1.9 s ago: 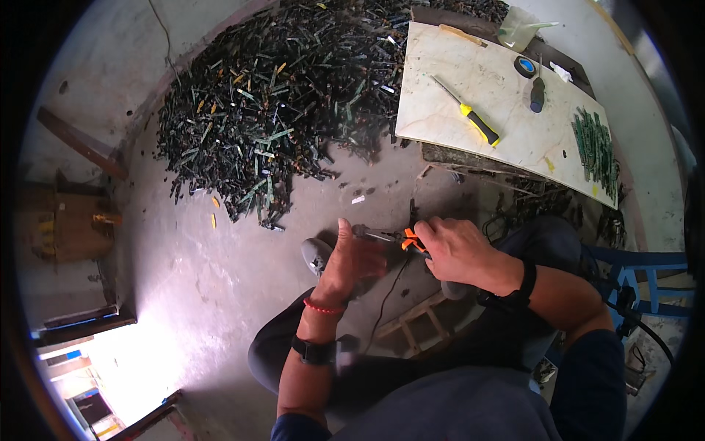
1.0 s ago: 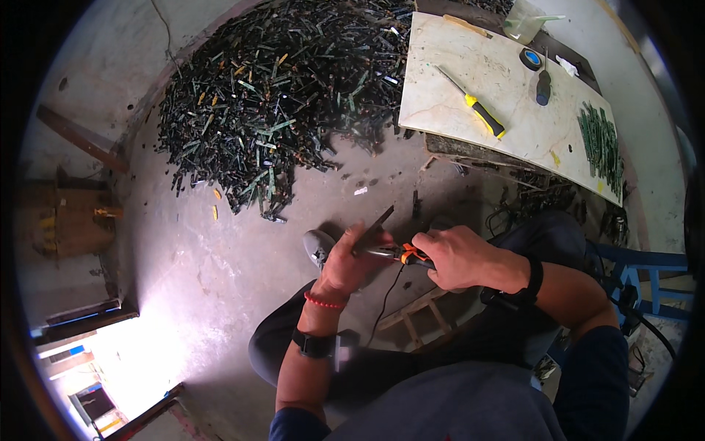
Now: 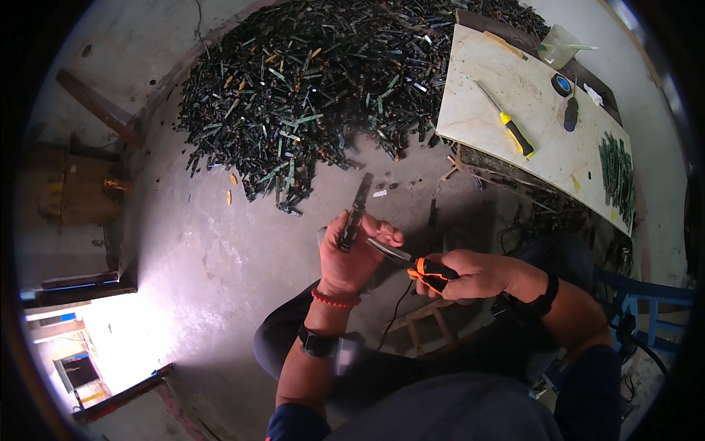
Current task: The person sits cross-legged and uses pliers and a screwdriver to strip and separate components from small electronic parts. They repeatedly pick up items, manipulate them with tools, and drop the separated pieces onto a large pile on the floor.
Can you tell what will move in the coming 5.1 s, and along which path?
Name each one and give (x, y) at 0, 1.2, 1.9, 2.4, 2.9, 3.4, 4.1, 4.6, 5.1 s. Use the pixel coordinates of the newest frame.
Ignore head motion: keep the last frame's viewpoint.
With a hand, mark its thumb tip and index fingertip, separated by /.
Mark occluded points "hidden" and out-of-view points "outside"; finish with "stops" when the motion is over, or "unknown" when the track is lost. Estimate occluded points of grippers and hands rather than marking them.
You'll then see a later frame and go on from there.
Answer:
orange and black needle-nose pliers: (419, 268) (415, 251) (417, 248) (418, 247) (413, 253) (407, 265) (423, 240) (422, 247) (419, 261)
narrow dark circuit board strip: (356, 212) (373, 212) (382, 215) (382, 218) (380, 216) (377, 220) (374, 213) (370, 244) (364, 256)
left hand: (341, 213)/(370, 233) (357, 212)/(390, 229) (367, 218)/(395, 230) (369, 219)/(397, 231) (366, 217)/(391, 229) (363, 220)/(389, 234) (344, 209)/(383, 224) (380, 234)/(392, 234) (381, 243)/(390, 232)
right hand: (442, 293)/(423, 288) (443, 264)/(440, 238) (450, 262)/(450, 245) (453, 259)/(446, 238) (438, 266)/(436, 253) (421, 282)/(421, 270) (442, 254)/(442, 239) (439, 256)/(439, 244) (430, 284)/(424, 285)

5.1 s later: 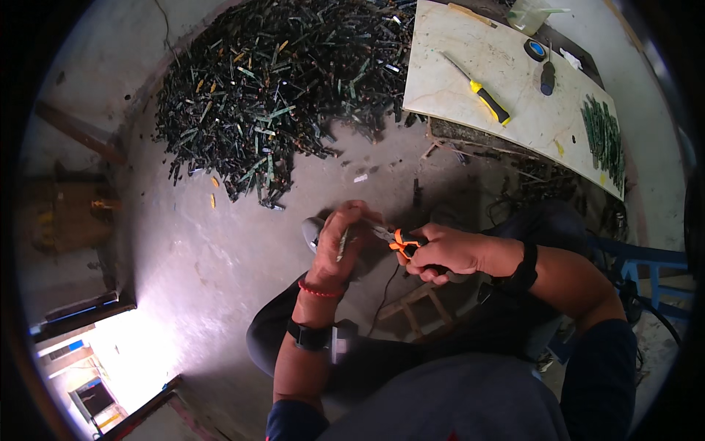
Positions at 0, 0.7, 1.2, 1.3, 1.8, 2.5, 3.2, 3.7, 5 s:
orange and black needle-nose pliers: (400, 241) (416, 207) (410, 224) (409, 230) (406, 230) (396, 212) (392, 221) (395, 210) (400, 187)
narrow dark circuit board strip: (343, 243) (362, 208) (366, 210) (364, 211) (359, 215) (353, 202) (344, 202) (349, 197) (338, 195)
left hand: (359, 227)/(367, 215) (343, 203)/(369, 214) (377, 223)/(389, 228) (377, 226)/(390, 232) (373, 222)/(391, 241) (359, 203)/(368, 222) (355, 210)/(352, 235) (359, 204)/(365, 224) (330, 196)/(349, 219)
right hand: (413, 265)/(407, 266) (438, 223)/(434, 208) (425, 249)/(420, 246) (424, 254)/(416, 254) (425, 255)/(417, 254) (410, 231)/(416, 224) (407, 241)/(398, 247) (403, 231)/(406, 234) (413, 212)/(394, 202)

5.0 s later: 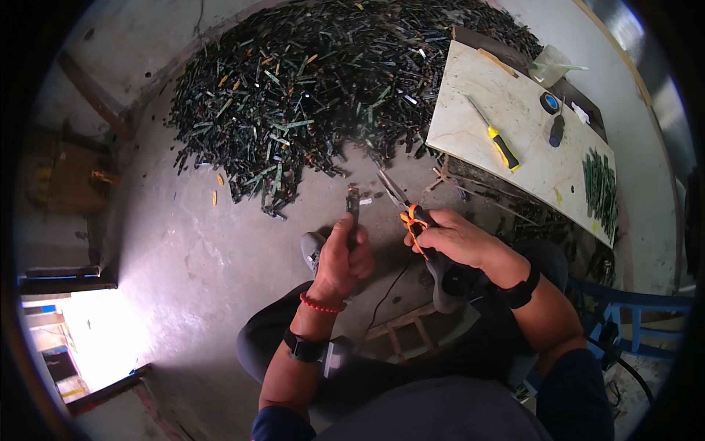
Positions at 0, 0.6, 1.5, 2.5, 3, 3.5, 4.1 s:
orange and black needle-nose pliers: (411, 216) (410, 221) (410, 226) (408, 231) (405, 234) stops
left hand: (345, 215)/(359, 239) (350, 216)/(365, 241) (353, 217)/(368, 244) (367, 224)/(376, 249) (368, 223)/(374, 249) (365, 221)/(372, 248) (365, 227)/(368, 246)
right hand: (421, 240)/(403, 229) (423, 244)/(405, 231) (425, 248)/(424, 246) (424, 253)/(428, 240) (422, 256)/(429, 245) stops

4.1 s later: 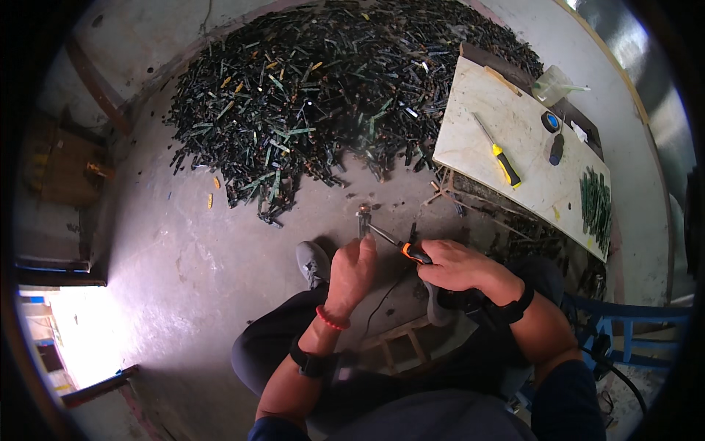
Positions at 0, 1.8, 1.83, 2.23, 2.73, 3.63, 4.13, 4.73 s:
orange and black needle-nose pliers: (407, 249) (405, 252) (404, 252) (403, 252) (399, 244) (435, 278) (410, 256) (419, 227)
narrow dark circuit board strip: (363, 228) (366, 229) (366, 229) (363, 234) (362, 233) (384, 244) (368, 231) (370, 228)
left hand: (368, 239)/(369, 258) (370, 239)/(370, 262) (370, 238)/(370, 262) (373, 241)/(369, 270) (371, 236)/(366, 265) (367, 250)/(368, 284) (355, 231)/(364, 264) (357, 227)/(366, 255)
right hand: (424, 266)/(429, 260) (419, 278)/(421, 273) (419, 277)/(419, 272) (414, 271)/(416, 255) (410, 260)/(413, 246) (457, 304)/(434, 303) (422, 281)/(416, 270) (431, 236)/(432, 220)

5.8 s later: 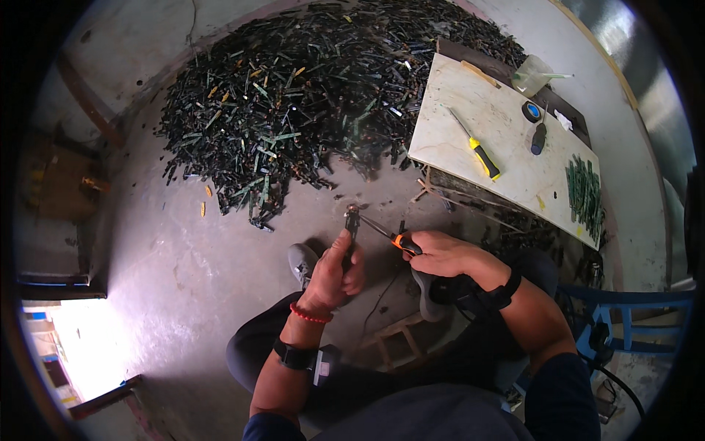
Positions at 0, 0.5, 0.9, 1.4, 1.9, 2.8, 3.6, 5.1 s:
orange and black needle-nose pliers: (399, 240) (398, 241) (397, 240) (399, 242) (396, 236) (411, 253) (410, 243) (402, 244)
left hand: (341, 230)/(353, 261) (348, 232)/(356, 263) (349, 234)/(355, 263) (343, 232)/(353, 263) (340, 232)/(349, 262) (334, 237)/(340, 272) (356, 235)/(357, 263) (341, 229)/(352, 253)
right hand: (415, 262)/(410, 256) (414, 261)/(412, 255) (412, 259)/(408, 250) (413, 262)/(405, 253) (409, 254)/(410, 235) (439, 270)/(413, 276) (427, 262)/(421, 254) (416, 267)/(401, 261)

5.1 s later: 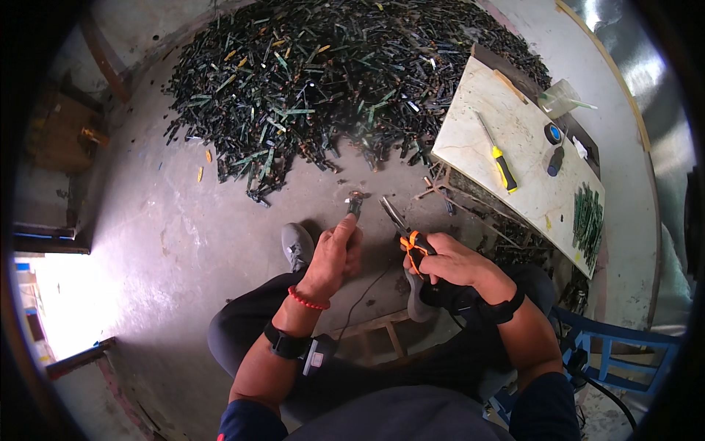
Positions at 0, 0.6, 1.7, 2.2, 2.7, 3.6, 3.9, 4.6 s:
orange and black needle-nose pliers: (410, 240) (404, 244) (419, 219) (529, 164) (524, 166) (529, 186) stops
narrow dark circuit board strip: (352, 214) (355, 215) (357, 217) (374, 218) (375, 221) (325, 241) (328, 259) (335, 304)
yellow and black screwdriver: (498, 153) (498, 153) (498, 153) (498, 153) (498, 153) (496, 165) (412, 320) (532, 259)
left hand: (349, 215)/(356, 241) (352, 216)/(359, 244) (348, 214)/(357, 244) (361, 224)/(367, 254) (363, 233)/(368, 257) (337, 275)/(331, 280) (348, 312)/(344, 326) (332, 305)/(345, 323)
right hand: (421, 266)/(404, 257) (417, 269)/(397, 261) (426, 244)/(411, 229) (523, 175)/(534, 172) (518, 172)/(530, 176) (501, 192)/(505, 182) (443, 325)/(436, 307) (586, 234)/(571, 227)

